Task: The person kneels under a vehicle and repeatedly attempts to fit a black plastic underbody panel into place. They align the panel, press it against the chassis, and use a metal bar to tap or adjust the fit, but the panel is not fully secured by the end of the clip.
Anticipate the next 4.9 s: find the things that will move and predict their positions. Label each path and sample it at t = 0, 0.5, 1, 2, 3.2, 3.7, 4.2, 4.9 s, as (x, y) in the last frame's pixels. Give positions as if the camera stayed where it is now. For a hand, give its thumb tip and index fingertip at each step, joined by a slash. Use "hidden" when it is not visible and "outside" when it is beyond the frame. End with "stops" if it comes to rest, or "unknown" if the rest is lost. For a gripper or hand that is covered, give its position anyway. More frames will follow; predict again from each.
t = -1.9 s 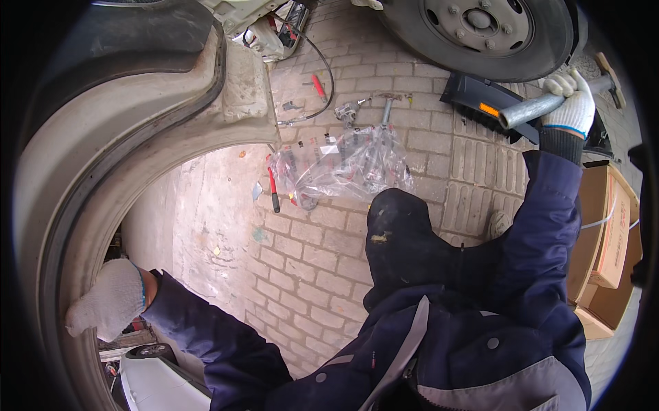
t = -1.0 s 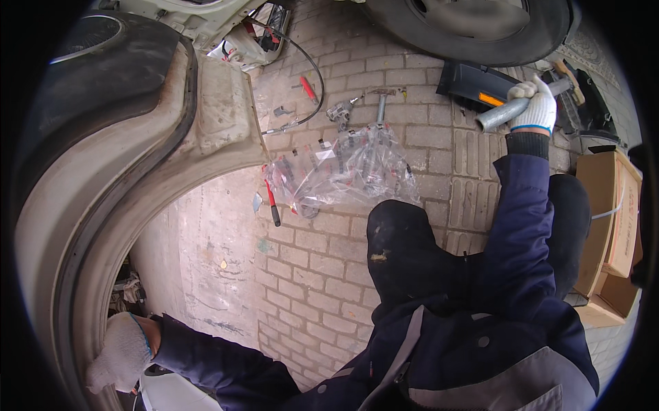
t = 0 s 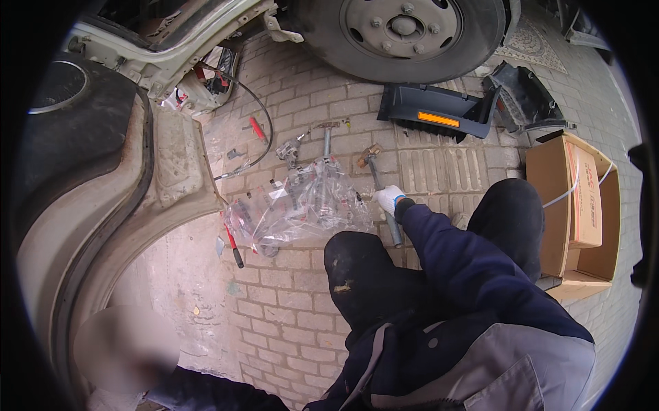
sledgehammer with metal pipe handle: (380, 187) (396, 211) (396, 211) hidden hidden hidden hidden hidden
new black plastic step panel with orange reflector: (438, 110) (438, 110) (434, 91) (450, 102) (269, 41) (236, 52) (231, 50) (227, 51)
left hand: (86, 355)/(89, 371) (96, 357)/(98, 385) (95, 410)/(95, 410) (114, 355)/(109, 338) (256, 124)/(261, 123) (232, 125)/(236, 128) (230, 121)/(242, 124) (231, 119)/(243, 127)
right hand: (379, 200)/(378, 200) (419, 150)/(435, 144) (396, 92)/(401, 98) (494, 112)/(493, 107) (332, 59)/(334, 50) (304, 69)/(305, 61) (298, 58)/(301, 53) (297, 52)/(302, 50)

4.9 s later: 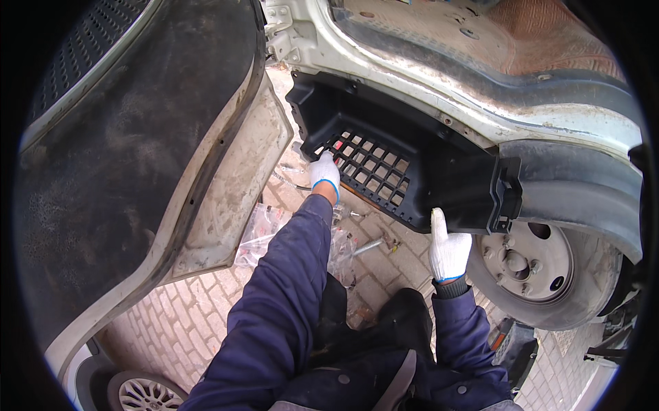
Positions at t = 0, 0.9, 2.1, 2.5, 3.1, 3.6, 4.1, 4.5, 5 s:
new black plastic step panel with orange reflector: (396, 159) (402, 158) (399, 180) (399, 180) (381, 174) (367, 201) (381, 180) (387, 177) (390, 175)
left hand: (325, 150)/(327, 162) (335, 124)/(293, 127) (385, 129)/(344, 103) (363, 133)/(332, 117) (308, 157)/(321, 157) (309, 185)/(322, 187) (319, 180)/(333, 180) (321, 179)/(336, 181) (325, 185)/(333, 182)
right hand: (437, 210)/(443, 206) (448, 200)/(450, 197) (418, 230)/(428, 218) (425, 227)/(431, 218) (428, 229)/(426, 231) (417, 250)/(419, 246) (433, 217)/(435, 212) (436, 217)/(440, 209) (465, 201)/(475, 192)

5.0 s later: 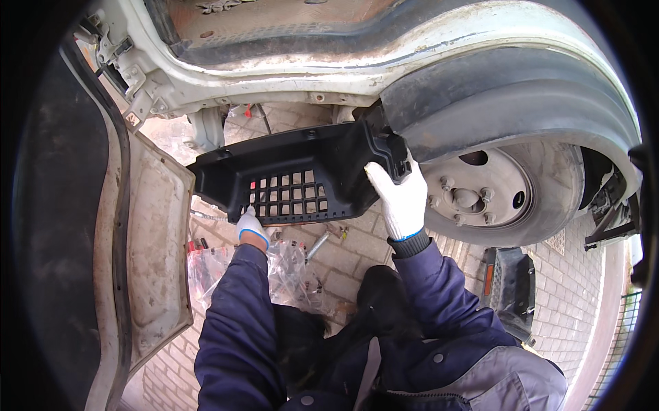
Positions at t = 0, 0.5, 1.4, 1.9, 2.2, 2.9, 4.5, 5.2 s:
left hand: (250, 207)/(257, 201) (250, 208)/(258, 199) (251, 207)/(259, 200) (254, 207)/(261, 197) (252, 206)/(260, 196) (220, 202)/(239, 196) (210, 200)/(205, 200) (212, 201)/(203, 200)
right hand: (373, 167)/(382, 153) (381, 161)/(389, 135) (383, 159)/(393, 139) (385, 164)/(393, 142) (384, 167)/(389, 147) (389, 157)/(395, 144) (383, 179)/(394, 148) (383, 179)/(398, 146)

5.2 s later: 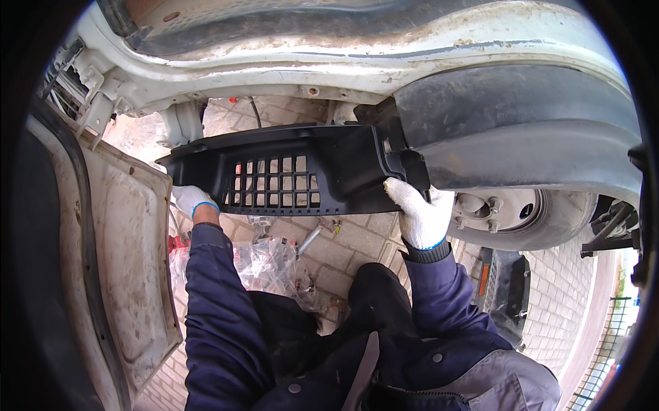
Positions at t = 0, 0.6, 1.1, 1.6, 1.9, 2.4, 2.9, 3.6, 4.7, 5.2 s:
sledgehammer with metal pipe handle: hidden hidden hidden hidden hidden hidden hidden (342, 305) (329, 310) (333, 308)
new black plastic step panel with orange reflector: (288, 167) (285, 174) (285, 174) (283, 169) (287, 170) (288, 192) (272, 250) (243, 257) (232, 257) (234, 276)
left hand: (196, 195)/(187, 195) (190, 188)/(188, 188) (189, 190)/(185, 190) (202, 180)/(209, 183) (205, 196)/(225, 183) (205, 198)/(221, 191) (209, 218)/(202, 224) (218, 230)/(188, 231) (226, 238)/(199, 235) (231, 257)/(208, 254)
right hand: (387, 190)/(407, 151) (395, 184)/(425, 145) (392, 184)/(416, 148) (383, 173)/(391, 153) (383, 175)/(383, 172) (388, 225)/(408, 185) (371, 272)/(367, 266) (334, 272)/(336, 268) (331, 295)/(345, 290) (327, 304)/(335, 303)

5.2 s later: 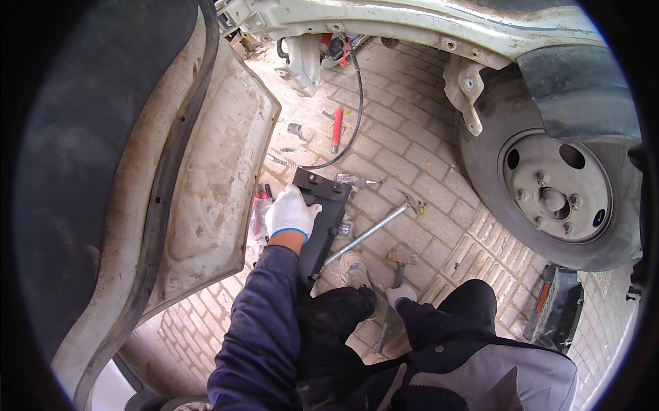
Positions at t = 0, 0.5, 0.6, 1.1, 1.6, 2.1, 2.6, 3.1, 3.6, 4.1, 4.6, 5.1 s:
sledgehammer with metal pipe handle: (394, 293) (421, 233) (405, 223) (456, 142) (319, 246) (341, 234) (454, 191) (387, 114) (482, 248) (473, 268) (475, 276) (550, 297)
new black plastic step panel with orange reflector: (314, 226) (324, 220) (321, 220) (321, 218) (320, 199) (320, 219) (317, 224) (315, 223) (308, 223) (306, 226) (289, 235) (289, 235)
left hand: (316, 206)/(293, 197) (320, 203)/(297, 190) (319, 201)/(294, 185) (317, 199)/(296, 190) (321, 199)/(299, 191) (310, 199)/(301, 188) (311, 204)/(286, 201) (312, 203)/(287, 199) (304, 199)/(278, 195) (297, 232)/(276, 216) (79, 330)/(75, 294) (79, 329)/(65, 315)
right hand: (389, 288)/(397, 289) (406, 230)/(413, 229) (392, 241)/(404, 225) (438, 147)/(456, 165) (340, 256)/(365, 223) (357, 237)/(375, 234) (438, 199)/(443, 207) (369, 112)/(380, 126) (483, 229)/(484, 231) (475, 248)/(474, 251) (474, 262)/(472, 265) (547, 289)/(547, 282)

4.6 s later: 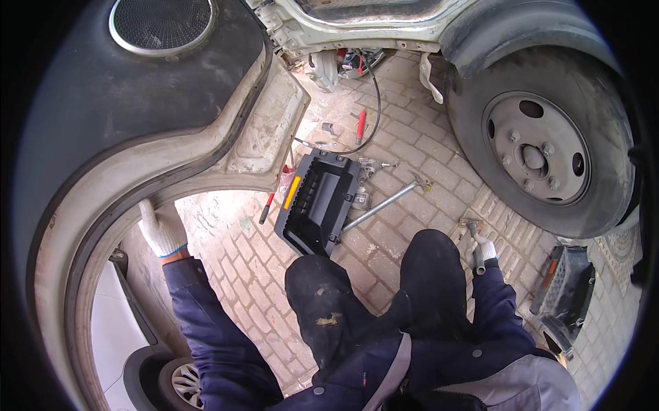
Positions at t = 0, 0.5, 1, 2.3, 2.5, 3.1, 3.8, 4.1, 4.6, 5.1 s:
sledgehammer with metal pipe handle: (477, 245) (558, 274) (349, 138) (392, 183) (393, 224) (499, 213) (467, 229) (485, 253) (495, 259) (457, 199)
new black plastic step panel with orange reflector: (317, 202) (317, 202) (317, 202) (317, 202) (317, 202) (317, 202) (317, 202) (317, 202) (318, 206) (330, 184)
left hand: (142, 203)/(148, 184) (141, 204)/(131, 197) (125, 223)/(126, 202) (124, 215)/(127, 196) (120, 217)/(125, 199) (132, 214)/(119, 217) (130, 204)/(121, 204) (141, 200)/(128, 203) (299, 236)/(290, 250) (315, 211)/(318, 210)
right hand: (476, 233)/(475, 236) (554, 266)/(554, 258) (377, 132)/(368, 133) (393, 196)/(398, 207) (391, 233)/(394, 242) (496, 189)/(482, 175) (464, 226)/(465, 234) (485, 267)/(484, 271) (501, 276)/(507, 276) (455, 197)/(460, 188)

